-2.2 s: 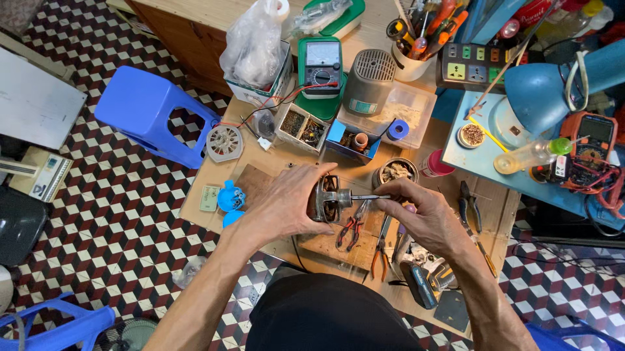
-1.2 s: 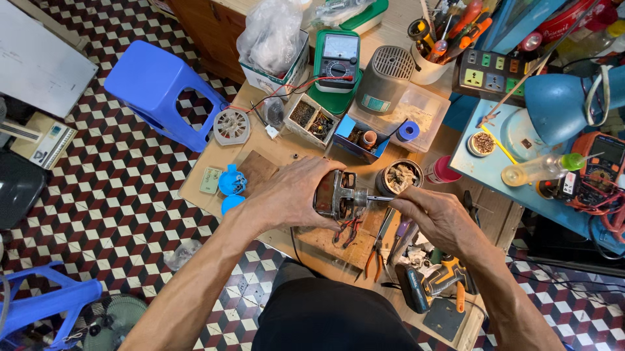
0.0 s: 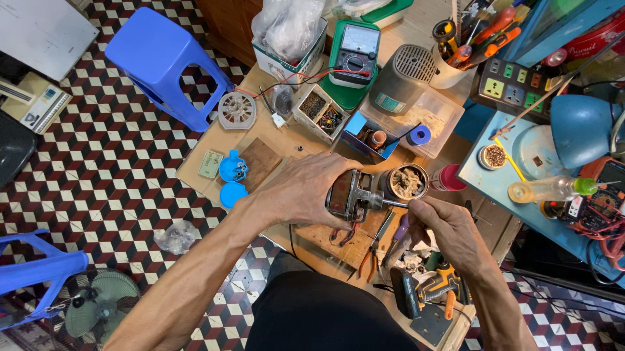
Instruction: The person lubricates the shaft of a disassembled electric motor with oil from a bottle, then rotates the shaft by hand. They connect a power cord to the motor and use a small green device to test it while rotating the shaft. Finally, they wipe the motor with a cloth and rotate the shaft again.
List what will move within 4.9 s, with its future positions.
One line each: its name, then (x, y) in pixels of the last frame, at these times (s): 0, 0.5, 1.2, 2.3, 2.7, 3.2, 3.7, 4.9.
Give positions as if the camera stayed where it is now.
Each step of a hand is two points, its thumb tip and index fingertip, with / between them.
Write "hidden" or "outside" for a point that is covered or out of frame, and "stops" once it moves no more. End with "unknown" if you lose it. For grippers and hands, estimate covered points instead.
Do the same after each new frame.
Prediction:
left hand: (349, 233)/(358, 167) (345, 234)/(352, 168) (343, 235)/(351, 168) (345, 238)/(356, 170) (343, 234)/(355, 165) (343, 231)/(355, 163) (343, 231)/(355, 161) (342, 219)/(355, 157)
right hand: (416, 201)/(409, 227) (418, 203)/(409, 222) (408, 216)/(407, 221) (420, 201)/(411, 228) (410, 208)/(411, 233) (415, 199)/(422, 234) (415, 197)/(417, 228) (415, 198)/(405, 208)

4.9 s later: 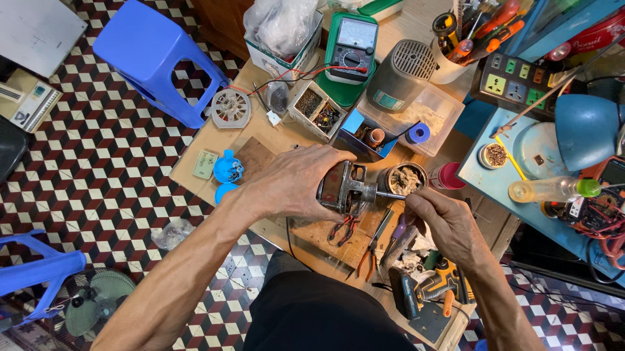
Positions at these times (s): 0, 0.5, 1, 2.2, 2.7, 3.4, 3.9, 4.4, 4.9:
fan motor with grey stand: (345, 188) (340, 181) (316, 185) (293, 172) (324, 160) (397, 187) (398, 183) (402, 183) (407, 182)
black and white power cord: (289, 240) (289, 240) (289, 240) (289, 240) (289, 240) (289, 240) (289, 240) (289, 240) (298, 263)
left hand: (340, 222)/(352, 158) (341, 221)/(350, 152) (306, 218)/(333, 155) (296, 200)/(313, 138) (330, 168)/(340, 137) (440, 190)/(423, 177) (401, 153)/(399, 138) (304, 197)/(294, 187) (318, 247)/(292, 239)
right hand: (414, 199)/(404, 209) (410, 174)/(413, 209) (369, 215)/(376, 209) (298, 223)/(316, 184) (290, 206)/(297, 202) (367, 209)/(349, 204) (371, 196)/(354, 189) (369, 209)/(354, 208) (287, 253)/(295, 253)

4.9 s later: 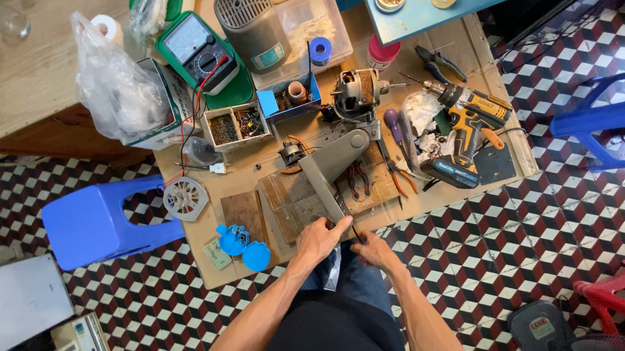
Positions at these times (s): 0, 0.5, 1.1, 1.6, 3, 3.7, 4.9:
black and white power cord: (358, 237) (473, 272) (493, 201) (491, 217) outside hidden (383, 57)
left hand: (353, 216)/(332, 230) (348, 205)/(328, 219) (479, 226)/(475, 219) (447, 254)/(441, 250) (420, 227)/(408, 233) (440, 177)/(415, 141) outside
right hand: (341, 243)/(347, 235) (484, 271)/(490, 270) (574, 205)/(563, 189) (571, 175)/(560, 179) outside unknown

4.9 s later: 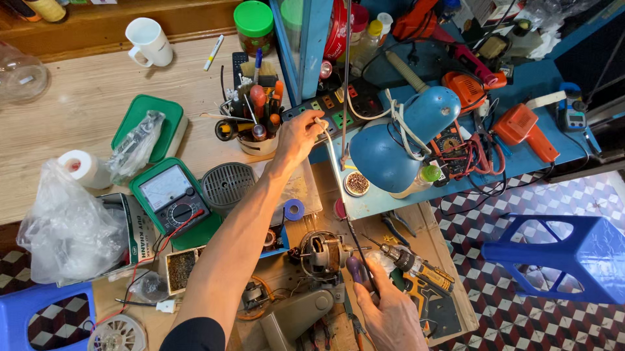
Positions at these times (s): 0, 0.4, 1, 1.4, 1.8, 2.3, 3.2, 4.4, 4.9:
black and white power cord: (349, 222) (373, 219) (393, 217) (394, 213) (397, 211) (397, 216) (429, 234) stops
small white cloth: (379, 262) (379, 262) (379, 262) (379, 262) (379, 262) (379, 262) (379, 262) (388, 294) (378, 301)
left hand: (331, 112)/(330, 99) (337, 121)/(337, 115) (340, 119)/(339, 110) (339, 121)/(337, 114) (340, 120)/(339, 111) (344, 117)/(343, 110) (297, 342)/(324, 312) (386, 275)/(390, 273) (382, 309)/(377, 283)
right hand: (356, 288)/(367, 259) (396, 291)/(406, 274) (437, 297)/(441, 283) (444, 297)/(449, 282) (440, 292)/(445, 277) (435, 294)/(444, 276) (404, 305)/(396, 290) (401, 304)/(403, 298) (413, 313)/(404, 299)

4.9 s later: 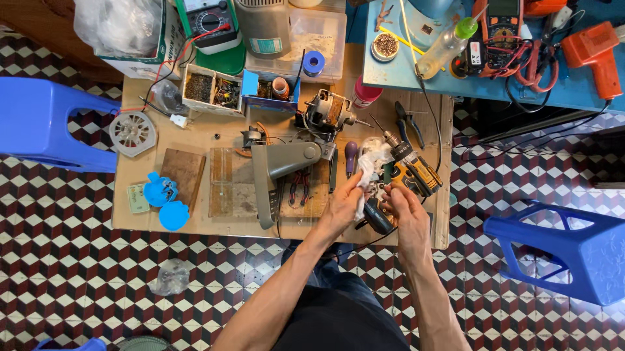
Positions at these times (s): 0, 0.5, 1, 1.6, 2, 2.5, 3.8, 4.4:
small white cloth: (362, 181) (348, 199) (325, 201) (309, 166) (238, 229) (248, 240) (352, 275) (420, 276)
left hand: (363, 185)/(367, 167) (344, 195)/(352, 187) (320, 190)/(328, 185) (311, 164)/(313, 146) (239, 225)/(235, 202) (239, 250)/(246, 221) (343, 297)/(351, 266) (410, 293)/(424, 275)
right hand: (390, 194)/(387, 185) (357, 207)/(355, 197) (378, 172)/(379, 167) (332, 185)/(323, 165) (277, 260)/(266, 243) (259, 260)/(256, 236) (357, 292)/(357, 279) (411, 303)/(415, 282)

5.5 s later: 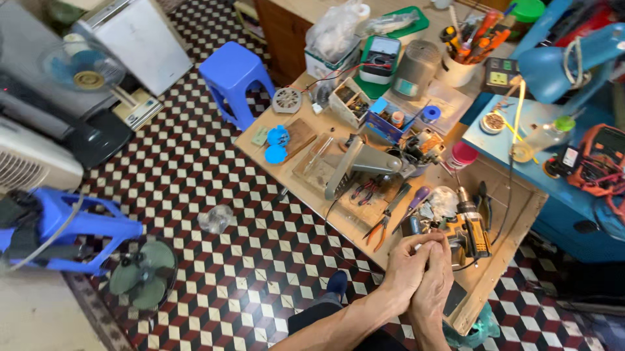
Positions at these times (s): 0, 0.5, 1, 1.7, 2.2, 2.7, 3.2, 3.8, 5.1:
small white cloth: (422, 246) (351, 228) hidden hidden hidden hidden hidden hidden (325, 140)
small pale green remote control: (261, 137) (261, 137) (261, 137) (271, 148) (384, 245) (365, 257) (391, 254) (405, 253) (374, 264)
left hand: (433, 244)/(441, 237) (353, 225)/(354, 223) (259, 146)/(246, 137) (278, 158)/(267, 149) (361, 225)/(360, 198) (317, 203)/(303, 192) (342, 191)/(334, 184) (341, 181)/(330, 172) (337, 130)/(330, 123)
right hand: (440, 250)/(437, 235) (384, 231)/(347, 230) (363, 235)/(362, 246) (330, 218)/(331, 221) (387, 230)/(381, 232) (358, 245)/(355, 251) (387, 240)/(382, 246) (399, 240)/(394, 247) (378, 251)/(370, 257)

